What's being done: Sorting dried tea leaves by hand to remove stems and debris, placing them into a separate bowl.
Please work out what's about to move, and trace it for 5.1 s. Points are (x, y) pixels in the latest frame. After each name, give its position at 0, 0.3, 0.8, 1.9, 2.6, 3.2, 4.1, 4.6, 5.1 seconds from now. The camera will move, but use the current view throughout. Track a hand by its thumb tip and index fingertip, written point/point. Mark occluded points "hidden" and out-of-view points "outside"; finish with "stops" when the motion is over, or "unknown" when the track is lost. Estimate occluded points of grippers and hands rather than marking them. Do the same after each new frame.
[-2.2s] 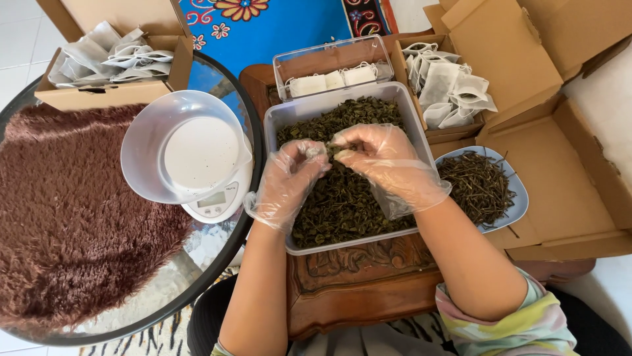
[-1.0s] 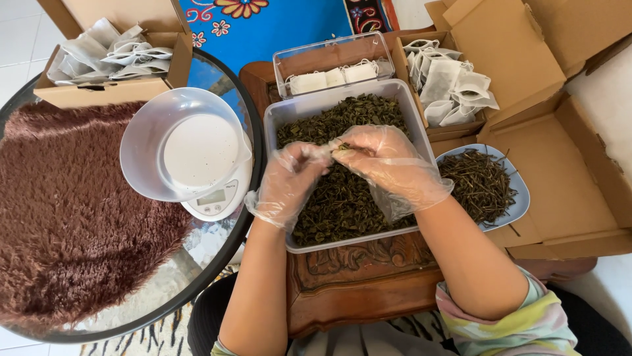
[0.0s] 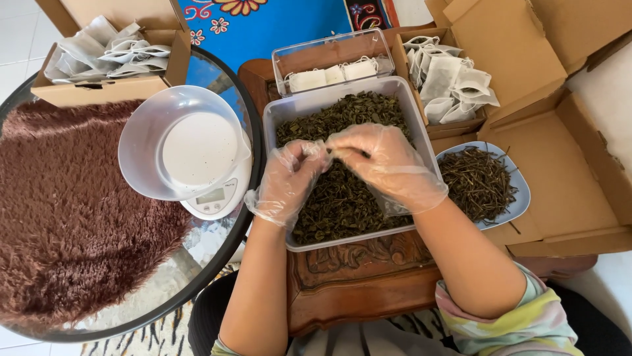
small bunch of tea stems: (329, 149) (347, 122) (348, 127) (335, 145) (336, 141) (337, 138) (340, 134) (326, 152) (334, 142)
left hand: (324, 156)/(327, 156) (336, 176)/(338, 159) (321, 190)/(331, 177) (326, 158)/(327, 159) (350, 180)/(351, 174) (321, 162)/(320, 138) (316, 154)/(309, 145) (320, 149)/(316, 148) (308, 141)/(315, 145)
right hand: (340, 151)/(324, 142) (355, 124)/(348, 107) (355, 128)/(346, 115) (346, 147)/(334, 145) (346, 141)/(341, 142) (349, 139)/(343, 135) (348, 136)/(340, 132) (329, 157)/(329, 150) (345, 147)/(340, 147)

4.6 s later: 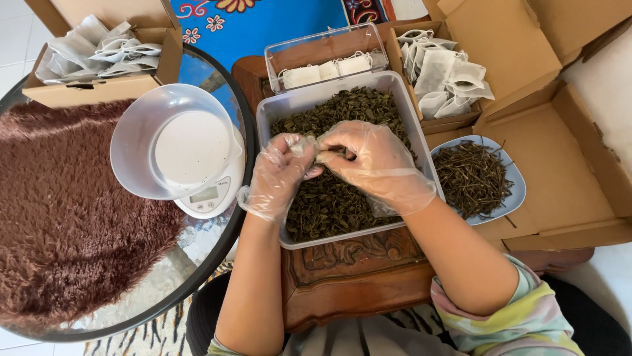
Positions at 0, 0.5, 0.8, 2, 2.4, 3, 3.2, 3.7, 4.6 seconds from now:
dried tea leaves: (338, 182) (338, 182) (338, 182) (338, 182) (338, 182) (338, 182) (338, 182) (338, 182) (348, 172)
small bunch of tea stems: (318, 148) (326, 138) (326, 140) (466, 170) (457, 170) (450, 165) hidden hidden hidden
left hand: (312, 145)/(308, 144) (300, 137)/(307, 141) (304, 146)/(303, 151) (311, 143)/(316, 151) (312, 146)/(316, 150) (314, 146)/(317, 149) (314, 146)/(318, 149) (316, 146)/(320, 150) (278, 130)/(290, 119)
right hand: (321, 153)/(320, 146) (337, 143)/(332, 143) (336, 144)/(330, 146) (468, 177)/(468, 169) (460, 173)/(464, 182) (452, 164)/(447, 172) (482, 149)/(471, 155) (490, 136)/(486, 141) (317, 241)/(299, 178)

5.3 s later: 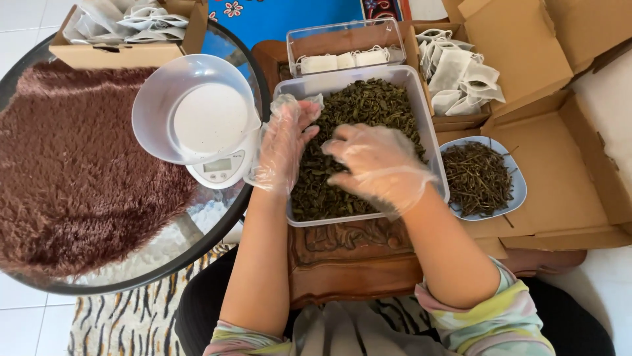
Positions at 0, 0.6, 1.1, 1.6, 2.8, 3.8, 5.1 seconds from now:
dried tea leaves: (351, 148) (338, 144) stops
small bunch of tea stems: hidden hidden (344, 136) (343, 128) (343, 125) (344, 123) (350, 130)
left hand: (294, 105)/(311, 102) (302, 110)/(313, 108) (335, 135)/(334, 127) (324, 126)/(323, 121) (341, 143)/(337, 134) (333, 130)/(334, 130) (327, 113)/(330, 119)
right hand: (329, 183)/(330, 153) (331, 154)/(312, 149) (352, 140)/(344, 112) (353, 135)/(351, 113) (344, 125)/(336, 106) (349, 115)/(341, 103) (353, 141)/(346, 123)

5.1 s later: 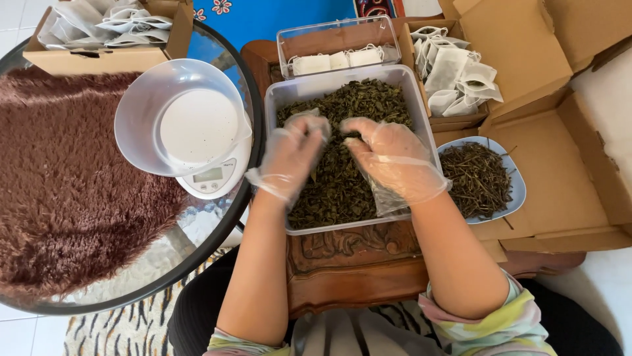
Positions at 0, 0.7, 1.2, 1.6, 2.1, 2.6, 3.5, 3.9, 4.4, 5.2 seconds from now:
dried tea leaves: (341, 158) (341, 158) (341, 158) (341, 158) (341, 158) (341, 158) (341, 158) (339, 150) (333, 147) (334, 139)
small bunch of tea stems: (348, 136) (341, 150) (341, 149) (337, 124) (351, 118) (482, 165) hidden hidden hidden hidden
left hand: (323, 119)/(326, 125) (333, 174)/(333, 158) (335, 149)/(335, 147) (316, 129)/(309, 123) (303, 128)/(309, 120) (314, 127)/(310, 124) (357, 167)/(351, 133) (350, 195)/(344, 159) (328, 169)/(334, 156) (347, 150)/(331, 121)
right hand: (351, 148)/(343, 128) (347, 157)/(347, 148) (348, 156)/(349, 152) (344, 127)/(337, 126) (371, 117)/(348, 122) (497, 173)/(484, 167) (394, 152)/(388, 150) (468, 167)/(484, 156) (348, 232)/(353, 153) (340, 161)/(329, 111)

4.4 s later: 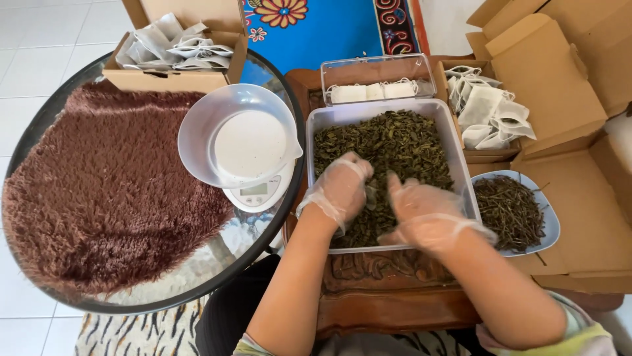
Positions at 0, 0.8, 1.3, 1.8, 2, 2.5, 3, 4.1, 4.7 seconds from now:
left hand: (364, 192)/(369, 181) (392, 176)/(375, 148) (372, 175)/(368, 159) (355, 153)/(356, 142) (350, 154)/(360, 139) (375, 188)/(373, 160) (345, 181)/(366, 164) (367, 164)/(368, 156) (364, 158)/(363, 143)
right hand: (388, 255)/(393, 179) (386, 187)/(378, 139) (397, 188)/(378, 129) (408, 153)/(405, 122) (417, 159)/(408, 116) (407, 167)/(393, 157) (420, 152)/(412, 142) (403, 213)/(398, 178) (391, 170)/(404, 124)

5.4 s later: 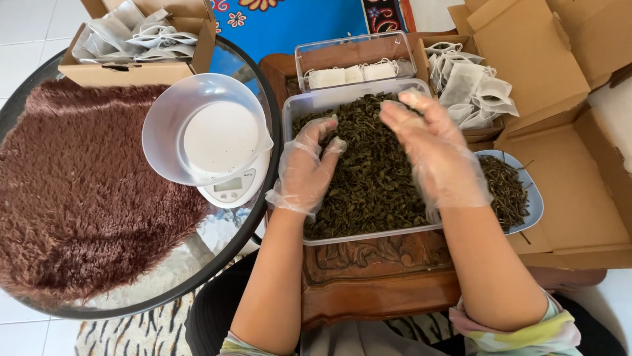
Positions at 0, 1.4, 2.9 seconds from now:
left hand: (339, 141)/(333, 122) (334, 158)/(346, 132) (365, 176)/(374, 161)
right hand: (398, 126)/(399, 88) (428, 109)/(421, 97) (380, 176)/(393, 177)

